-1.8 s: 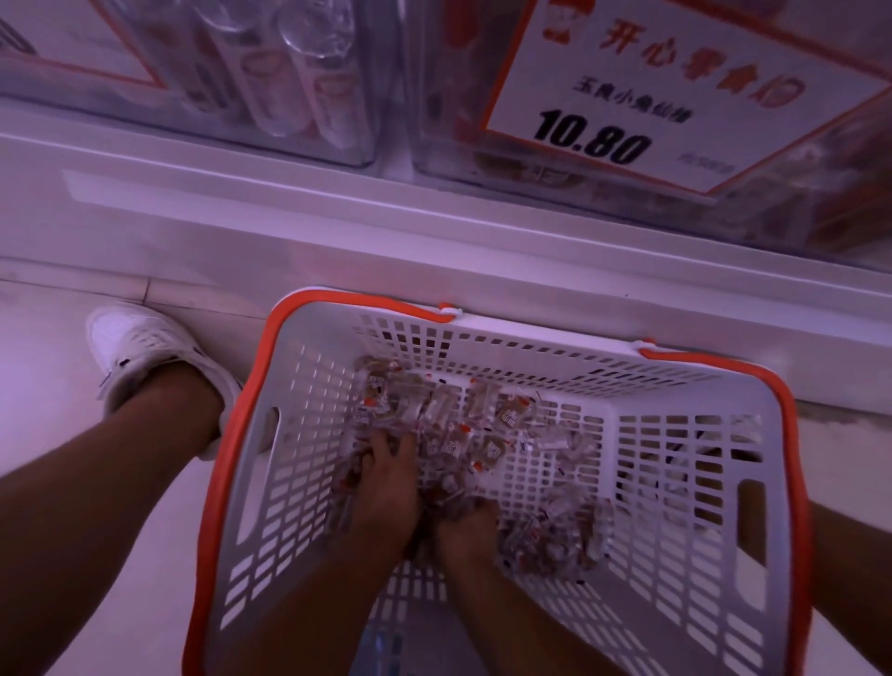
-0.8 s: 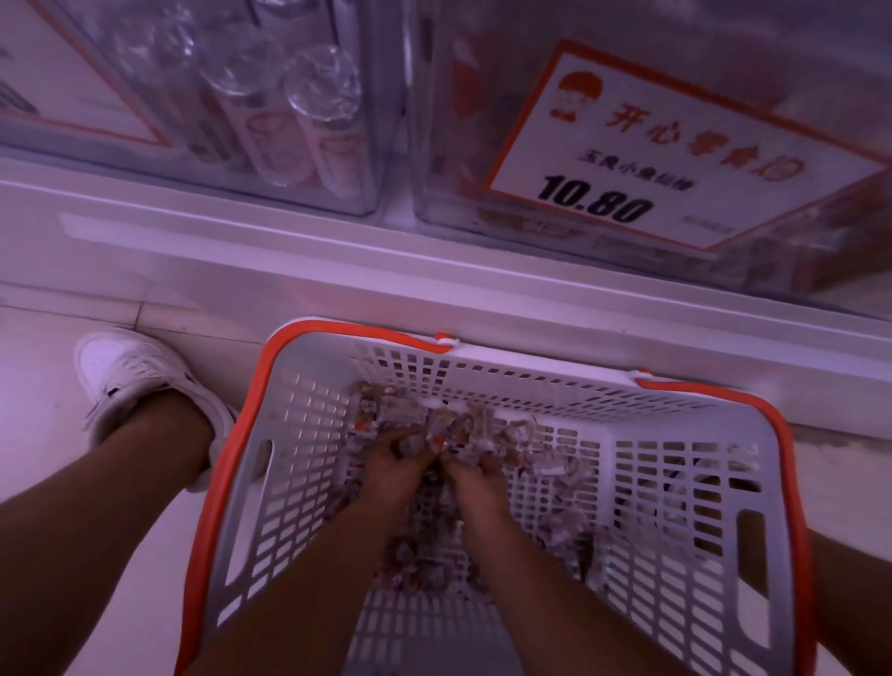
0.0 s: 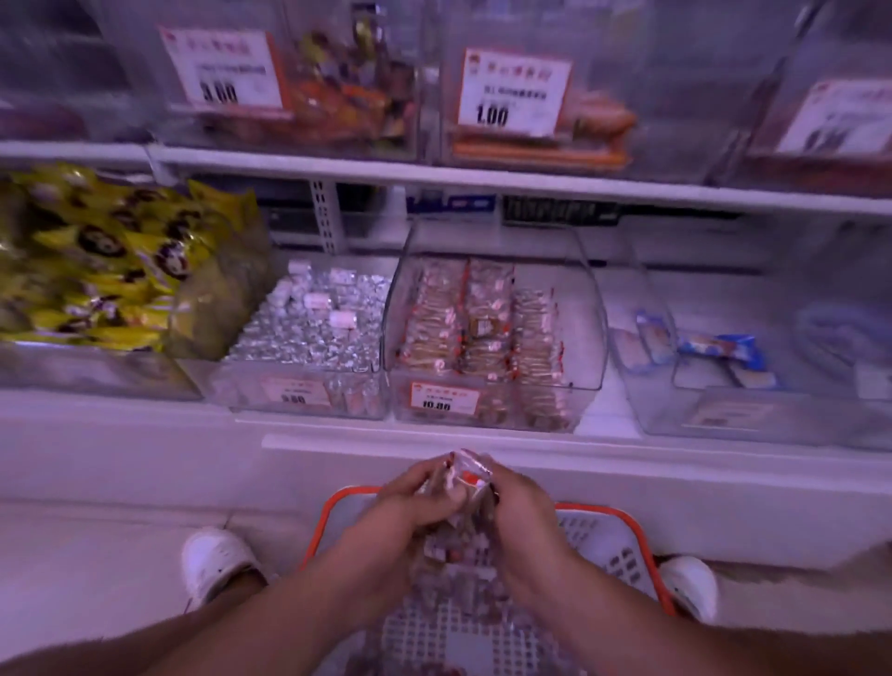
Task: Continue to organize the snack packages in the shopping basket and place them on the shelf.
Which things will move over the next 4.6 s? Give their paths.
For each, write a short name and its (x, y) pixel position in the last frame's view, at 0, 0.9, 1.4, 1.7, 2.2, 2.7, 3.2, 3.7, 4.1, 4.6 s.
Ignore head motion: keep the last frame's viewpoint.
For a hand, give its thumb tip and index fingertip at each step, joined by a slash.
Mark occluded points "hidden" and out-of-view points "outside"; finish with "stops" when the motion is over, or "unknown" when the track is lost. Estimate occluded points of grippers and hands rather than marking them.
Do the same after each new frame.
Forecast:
bunch of clear-wrapped snack packets: (461, 513) (496, 428) (490, 439) (474, 441) (469, 457) (462, 455) (463, 446) (455, 369) (475, 319) (472, 336)
left hand: (471, 506)/(478, 475) (510, 473)/(501, 406) (488, 456)/(483, 416) (477, 447)/(461, 418) (487, 473)/(472, 436) (476, 459)/(450, 443) (476, 446)/(454, 433) (475, 398)/(456, 356) (408, 318)/(389, 308) (411, 332)/(393, 317)
right hand: (470, 460)/(440, 479) (490, 437)/(489, 430) (483, 447)/(479, 443) (476, 438)/(464, 444) (467, 456)/(452, 467) (502, 454)/(492, 409) (478, 455)/(464, 448) (494, 393)/(469, 385) (507, 339)/(499, 312) (491, 372)/(492, 317)

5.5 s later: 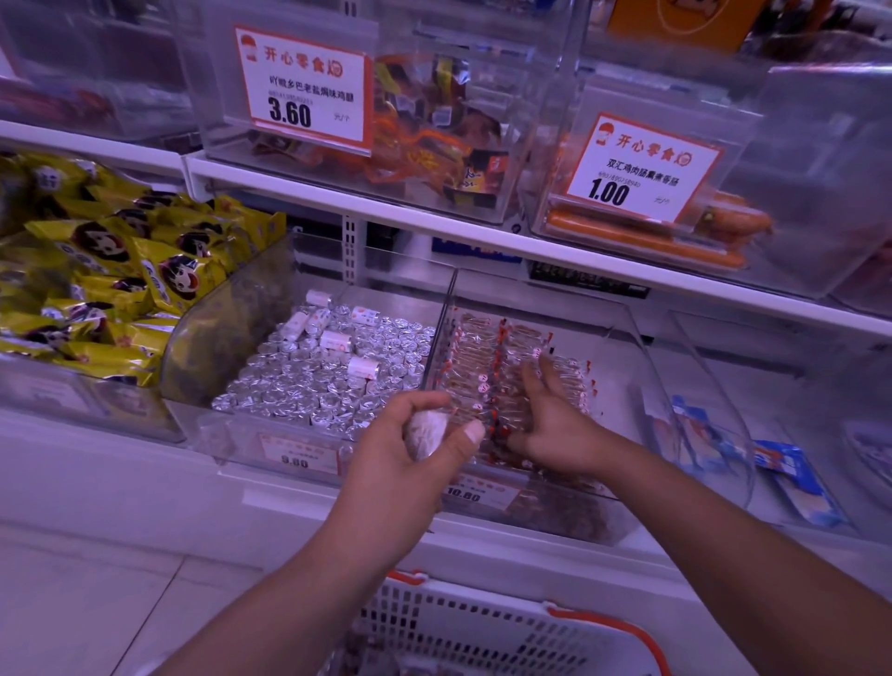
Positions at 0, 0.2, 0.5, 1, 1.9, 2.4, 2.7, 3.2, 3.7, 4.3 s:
small bunch of clear-wrapped snack packets: (429, 432) (425, 432) (419, 432) (424, 437) (474, 470) (525, 436) (527, 430) (525, 442) stops
left hand: (473, 427)/(453, 402) (471, 426)/(452, 400) (466, 423)/(448, 399) (458, 406)/(451, 403) (448, 420)/(492, 406) (410, 391)/(431, 375) (410, 393)/(429, 380) (423, 409)/(445, 405) outside outside
right hand: (506, 441)/(524, 357) (509, 442)/(517, 364) (510, 434)/(499, 378) (527, 393)/(529, 341) (478, 481)/(449, 463) (532, 444)/(522, 422) (517, 451)/(516, 399) (561, 414)/(561, 386) outside outside

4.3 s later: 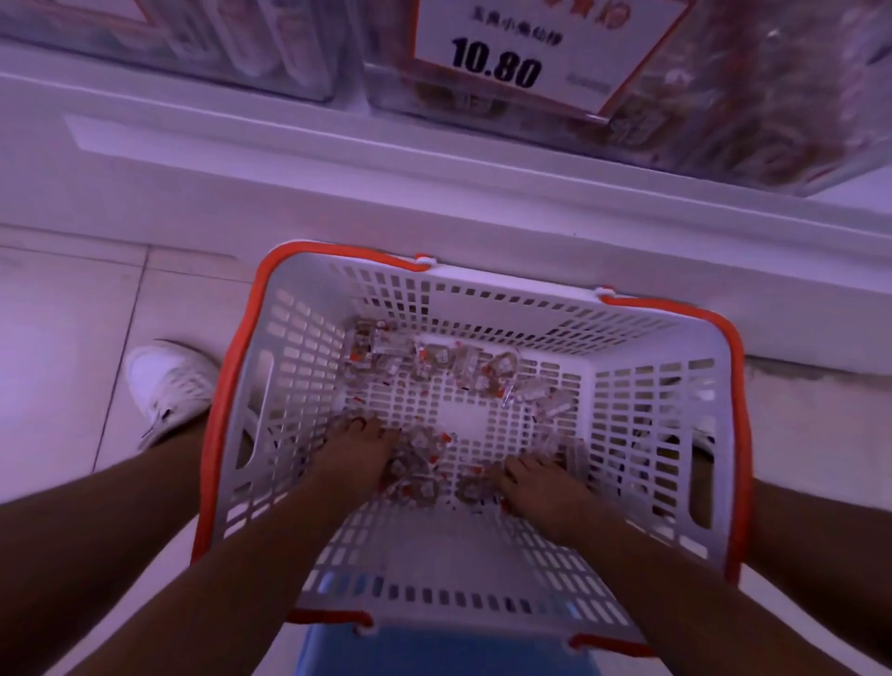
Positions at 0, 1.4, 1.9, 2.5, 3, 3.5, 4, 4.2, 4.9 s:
bunch of clear-wrapped snack packets: (432, 471) (447, 482) (426, 488) (443, 435) (553, 390) (589, 310) (613, 242) (587, 188) (591, 246)
left hand: (388, 464)/(393, 429) (436, 500)/(429, 448) (414, 507)/(408, 478) (423, 456)/(416, 442) (507, 351)/(554, 366) (659, 231)/(610, 246) (585, 160)/(543, 194) (532, 196)/(487, 165) (630, 233)/(524, 189)
right hand: (509, 496)/(493, 461) (458, 502)/(465, 461) (440, 490)/(452, 474) (452, 450)/(451, 441) (627, 359)/(678, 410) (601, 347)/(572, 224) (637, 287)/(660, 183) (769, 177)/(764, 116) (707, 254)/(750, 113)

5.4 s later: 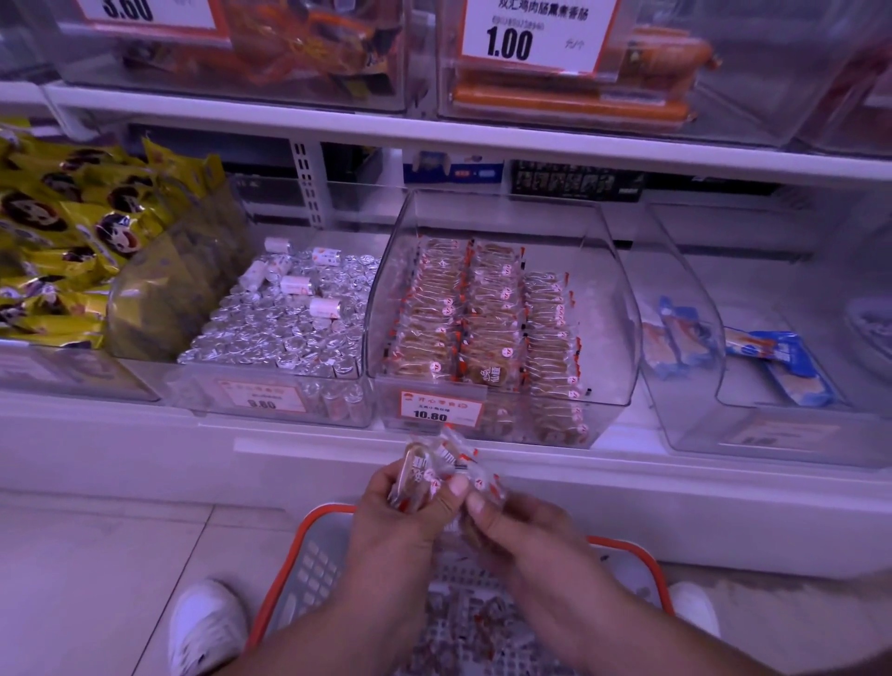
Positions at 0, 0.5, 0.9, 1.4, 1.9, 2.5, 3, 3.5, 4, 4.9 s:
bunch of clear-wrapped snack packets: (446, 481) (475, 489) (470, 459) (488, 466) (496, 461) (495, 362) stops
left hand: (472, 484)/(443, 463) (439, 448)/(446, 471) (438, 440)/(451, 406) (497, 464)/(479, 414) (470, 451)/(468, 373) (418, 340)/(434, 325) (472, 397)/(477, 384) (489, 427)/(493, 363) (474, 436)/(485, 392) (484, 404)/(485, 336)
right hand: (462, 505)/(456, 487) (465, 487)/(437, 468) (482, 447)/(451, 447) (516, 428)/(459, 440) (501, 433)/(464, 433) (480, 380)/(470, 339) (500, 379)/(486, 352) (506, 384)/(491, 380) (522, 381)/(531, 407) (480, 280)/(485, 302)

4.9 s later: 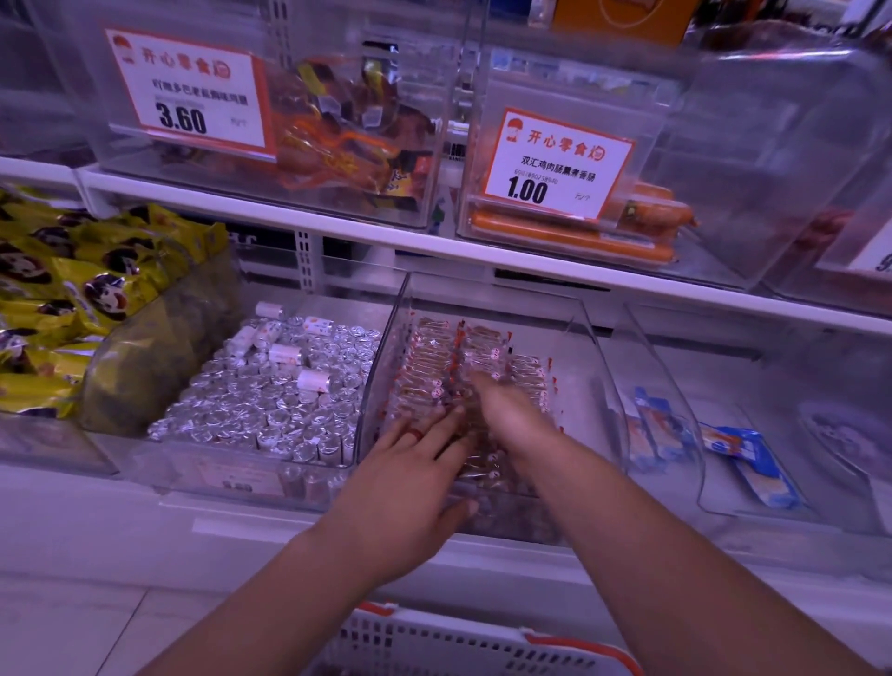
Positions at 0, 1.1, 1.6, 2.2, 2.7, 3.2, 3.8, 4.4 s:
left hand: (477, 499)/(479, 426) (470, 498)/(478, 469) outside outside outside outside outside outside
right hand: (473, 366)/(475, 385) (500, 483)/(503, 474) outside outside outside outside outside outside

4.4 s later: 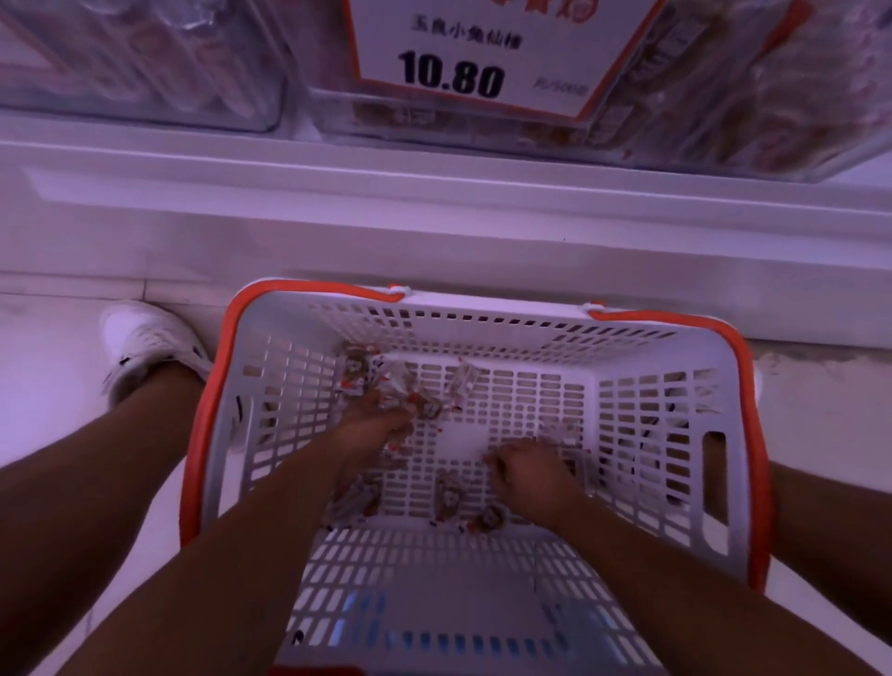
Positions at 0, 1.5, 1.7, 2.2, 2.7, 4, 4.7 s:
bunch of clear-wrapped snack packets: (394, 435) (715, 462) hidden hidden hidden outside hidden
left hand: (415, 409)/(411, 406) (592, 248)/(603, 285) unknown
right hand: (493, 468)/(502, 469) (663, 380)/(559, 367) unknown

